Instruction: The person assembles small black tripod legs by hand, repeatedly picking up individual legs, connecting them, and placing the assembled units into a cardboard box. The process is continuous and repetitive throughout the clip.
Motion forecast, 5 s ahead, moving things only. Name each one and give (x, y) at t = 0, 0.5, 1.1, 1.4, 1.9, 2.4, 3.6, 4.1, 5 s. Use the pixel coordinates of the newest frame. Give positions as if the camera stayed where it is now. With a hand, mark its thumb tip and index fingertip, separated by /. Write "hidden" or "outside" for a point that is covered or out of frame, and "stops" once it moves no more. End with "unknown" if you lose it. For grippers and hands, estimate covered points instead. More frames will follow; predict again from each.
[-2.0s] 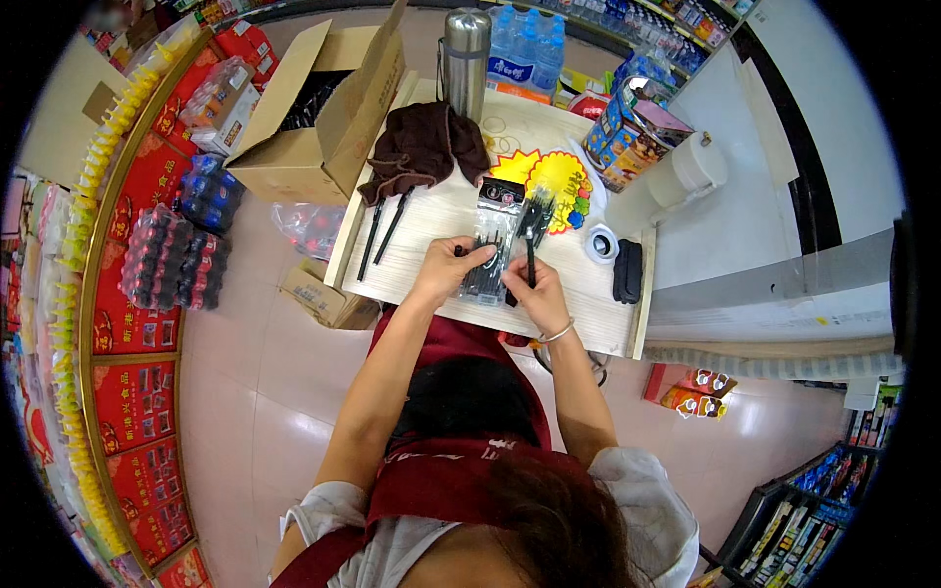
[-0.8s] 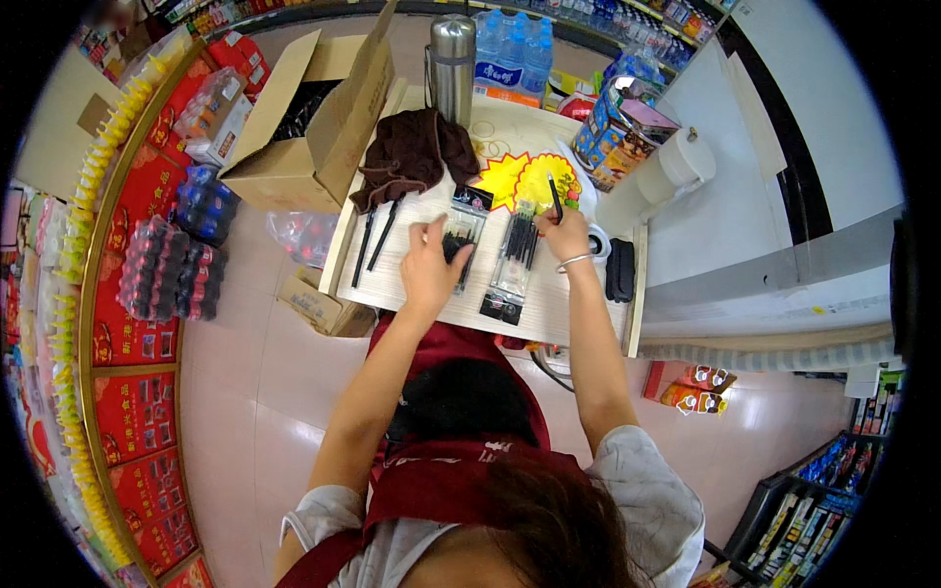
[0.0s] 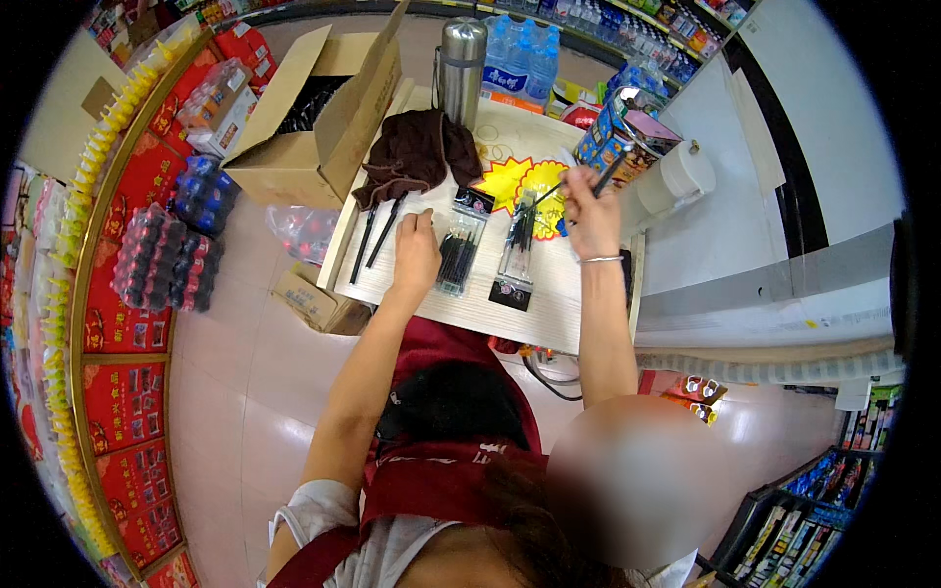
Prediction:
black gel pen: (609, 172) (513, 212) (477, 301) (468, 293) (459, 295) (476, 305) (471, 317) (462, 312) (502, 315)
thin black pen refill: (547, 194) (475, 254) (431, 254) (415, 269) (407, 272) (392, 262) (415, 287) (441, 301) (468, 285)
left hand: (434, 234)/(431, 211) (469, 253)/(469, 253) (453, 256)/(466, 262) (443, 265)/(453, 265) (443, 270)/(447, 268) (415, 253)/(426, 255) (373, 235)/(385, 242) (412, 253)/(424, 266) (403, 256)/(417, 253)
right hand: (574, 172)/(571, 177) (498, 222)/(487, 231) (479, 288)/(459, 306) (466, 303)/(459, 302) (462, 314)/(461, 311) (453, 308)/(453, 299) (473, 320)/(469, 312) (456, 312)/(458, 312) (490, 307)/(490, 310)

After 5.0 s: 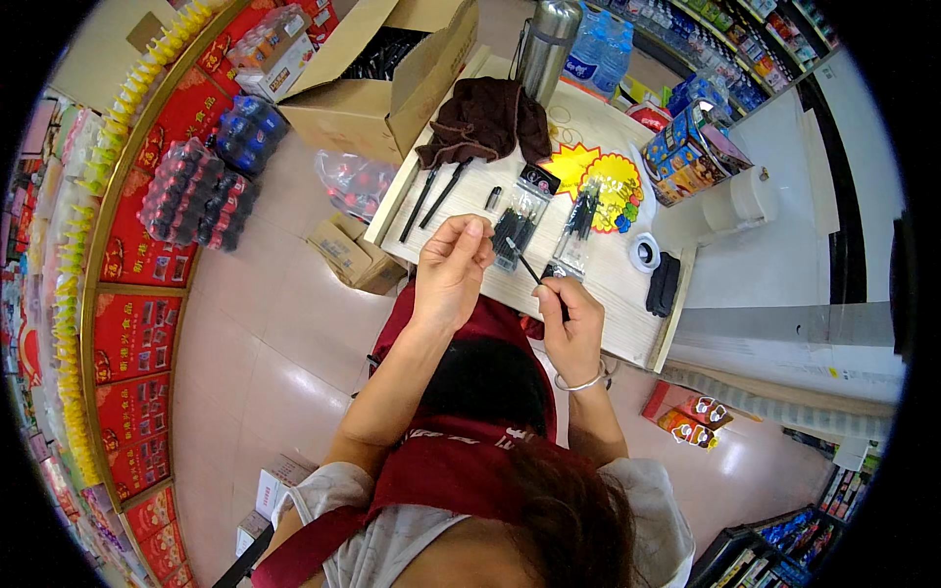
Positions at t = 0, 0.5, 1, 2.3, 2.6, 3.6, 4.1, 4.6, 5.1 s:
black gel pen: (556, 300) (530, 303) (538, 282) (579, 292) (538, 298) (520, 283) (500, 284) (518, 298) (534, 277)
thin black pen refill: (526, 263) (507, 279) (511, 245) (495, 281) (490, 278) hidden hidden hidden hidden
left hand: (467, 221)/(482, 220) (488, 248)/(499, 252) (452, 193)/(470, 194) (473, 257)/(512, 265) (478, 228)/(503, 265) (489, 264)/(497, 254) (472, 266)/(480, 256) (495, 255)/(508, 257) (495, 209)/(485, 204)
right hand: (545, 290)/(545, 293) (521, 295)/(517, 306) (526, 271)/(526, 272) (523, 291)/(526, 287) (518, 292)/(521, 287) (509, 281)/(514, 264) (499, 289)/(505, 278) (526, 279)/(504, 296) (538, 276)/(528, 286)

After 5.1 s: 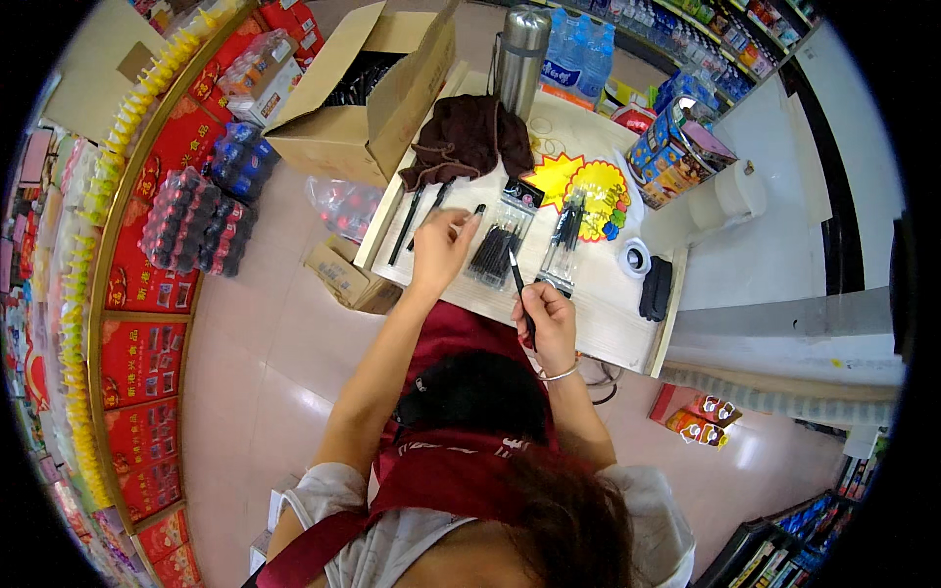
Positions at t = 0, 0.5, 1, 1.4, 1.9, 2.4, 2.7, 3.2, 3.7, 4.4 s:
black gel pen: (522, 291) (510, 283) (505, 285) (502, 300) (494, 296) (462, 269) (465, 245) stops
black pen cap: (476, 213) (478, 224) (477, 238) (466, 259) (473, 267) (452, 220) (460, 216) (472, 211) stops
left hand: (480, 227)/(471, 222) (475, 221)/(477, 227) (477, 239)/(476, 243) (467, 260)/(465, 265) (477, 270)/(473, 273) (464, 231)/(460, 234) (454, 190)/(437, 187) (359, 94)/(360, 97) (262, 149)/(264, 150) (440, 243)/(431, 239)
right hand: (525, 291)/(516, 301) (513, 286)/(511, 293) (508, 294)/(509, 301) (506, 307)/(509, 312) (501, 303)/(503, 308) (499, 263)/(494, 267) (569, 250)/(567, 245) (578, 275)/(573, 273) (595, 235)/(595, 230) (594, 189)/(596, 191)

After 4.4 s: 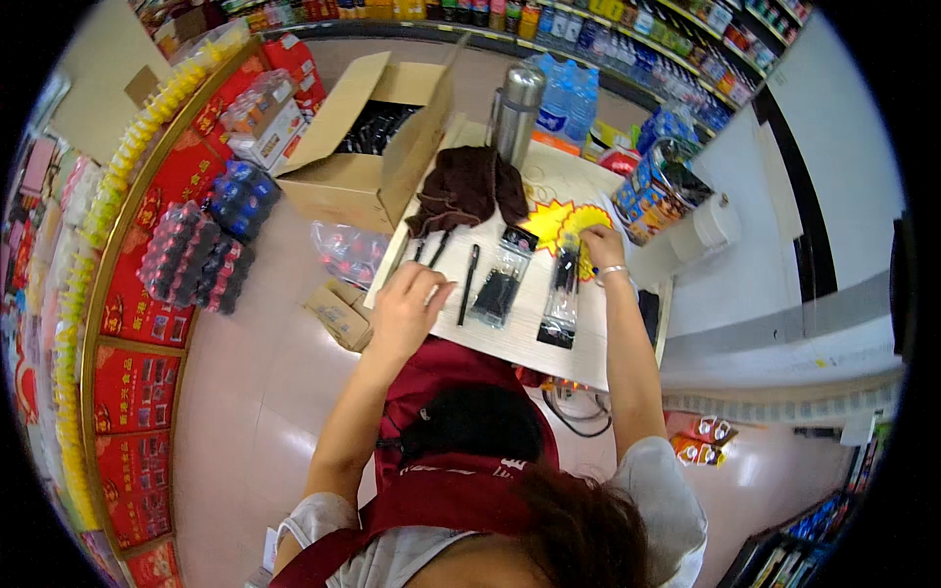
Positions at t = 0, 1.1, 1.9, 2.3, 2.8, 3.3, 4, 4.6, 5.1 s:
black gel pen: hidden (480, 264) (467, 248) (485, 281) (492, 290) (512, 304) (503, 315) (502, 319) (486, 306)
thin black pen refill: hidden (516, 294) (530, 310) (522, 317) (535, 315) (562, 328) (550, 337) (532, 336) (517, 335)
black pen cap: hidden (481, 244) (466, 224) (467, 251) (465, 262) (421, 252) (452, 285) (445, 284) (454, 296)
left hand: (447, 286)/(439, 282) (485, 288)/(489, 274) (473, 242)/(481, 247) (469, 257)/(484, 251) (472, 266)/(483, 262) (429, 254)/(440, 251) (470, 284)/(469, 291) (463, 281)/(461, 289) (459, 288)/(477, 298)
right hand: (583, 231)/(585, 232) (526, 285)/(512, 291) (519, 310)/(516, 307) (507, 317)/(500, 328) (523, 316)/(509, 327) (533, 324)/(525, 320) (528, 327)/(512, 333) (518, 337)/(510, 335) (504, 336)/(501, 329)

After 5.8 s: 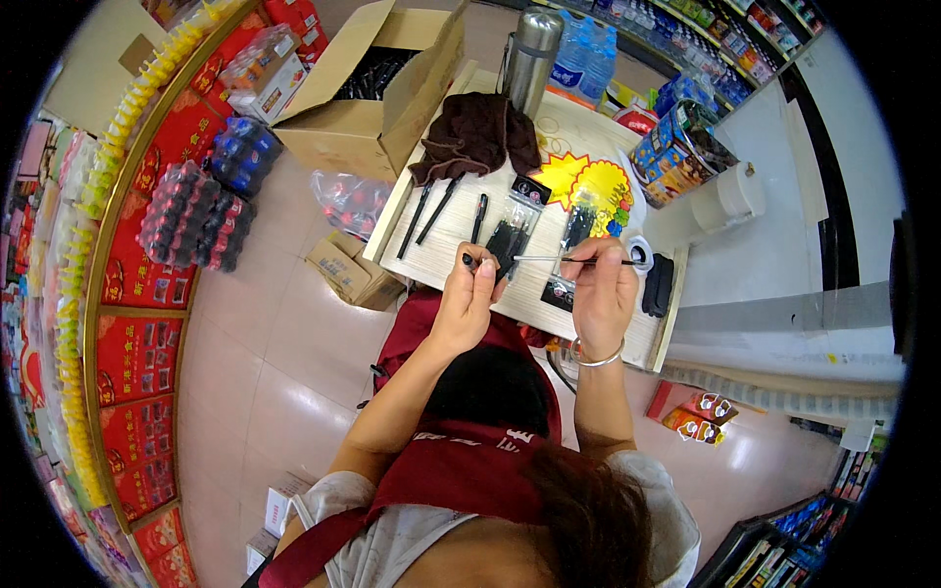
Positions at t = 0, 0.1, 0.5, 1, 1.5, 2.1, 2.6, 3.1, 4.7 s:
black gel pen: (498, 275) (500, 275) (516, 276) (528, 289) (515, 287) (510, 285) (499, 277) (498, 281) (477, 297)
black pen cap: (469, 260) (470, 262) (487, 273) (450, 242) (458, 256) (458, 263) (451, 261) (447, 257) (450, 279)
left hand: (489, 261)/(491, 267) (490, 263)/(491, 266) (502, 273)/(491, 263) (462, 241)/(477, 243) (470, 257)/(487, 253) (480, 261)/(493, 258) (473, 257)/(485, 254) (468, 253)/(482, 254) (464, 278)/(501, 283)
right hand: (617, 249)/(579, 256) (613, 247)/(576, 257) (532, 263)/(532, 266) (519, 287)/(514, 275) (503, 288)/(505, 272) (498, 290)/(508, 271) (496, 288)/(504, 279) (489, 294)/(498, 275) (476, 315)/(475, 310)

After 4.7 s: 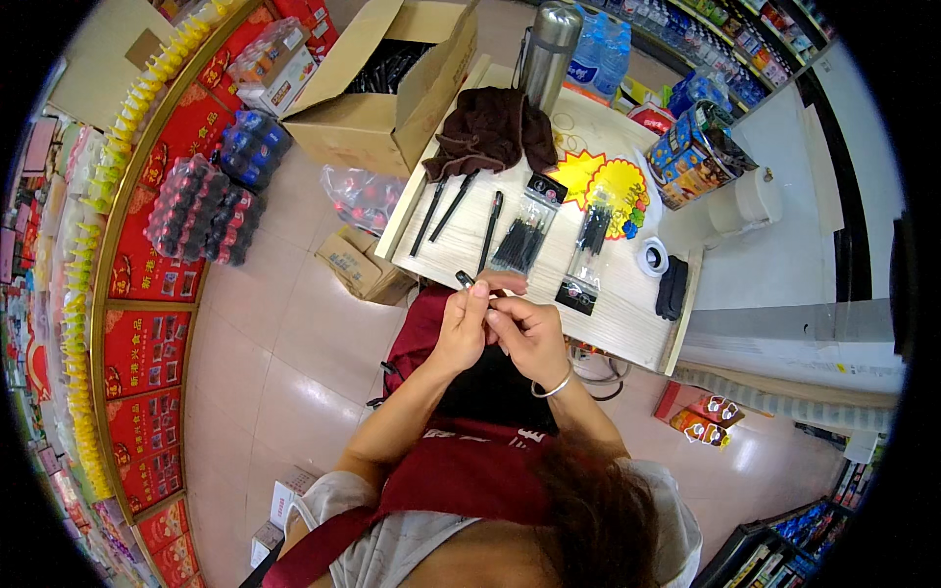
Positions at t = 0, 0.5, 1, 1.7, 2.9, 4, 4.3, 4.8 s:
black gel pen: (493, 298) (493, 236) (460, 206) stops
black gel pen: hidden hidden hidden (437, 206) (496, 265) (504, 290) (504, 280) (517, 271)
black pen cap: (466, 279) (500, 202) (477, 181) stops
left hand: (480, 277)/(517, 283) (370, 123)/(371, 115) (395, 81)/(391, 81) (438, 231)/(452, 231) (469, 227)/(489, 216) (457, 250)/(476, 254) (458, 241)/(476, 240) (447, 233)/(463, 231)
right hand: (491, 315)/(490, 310) (480, 224)/(488, 215) (522, 285)/(521, 277) (604, 207)/(615, 212) (517, 295)/(510, 312) (511, 307)/(526, 311) (530, 291)/(517, 294) (528, 289)/(535, 286)

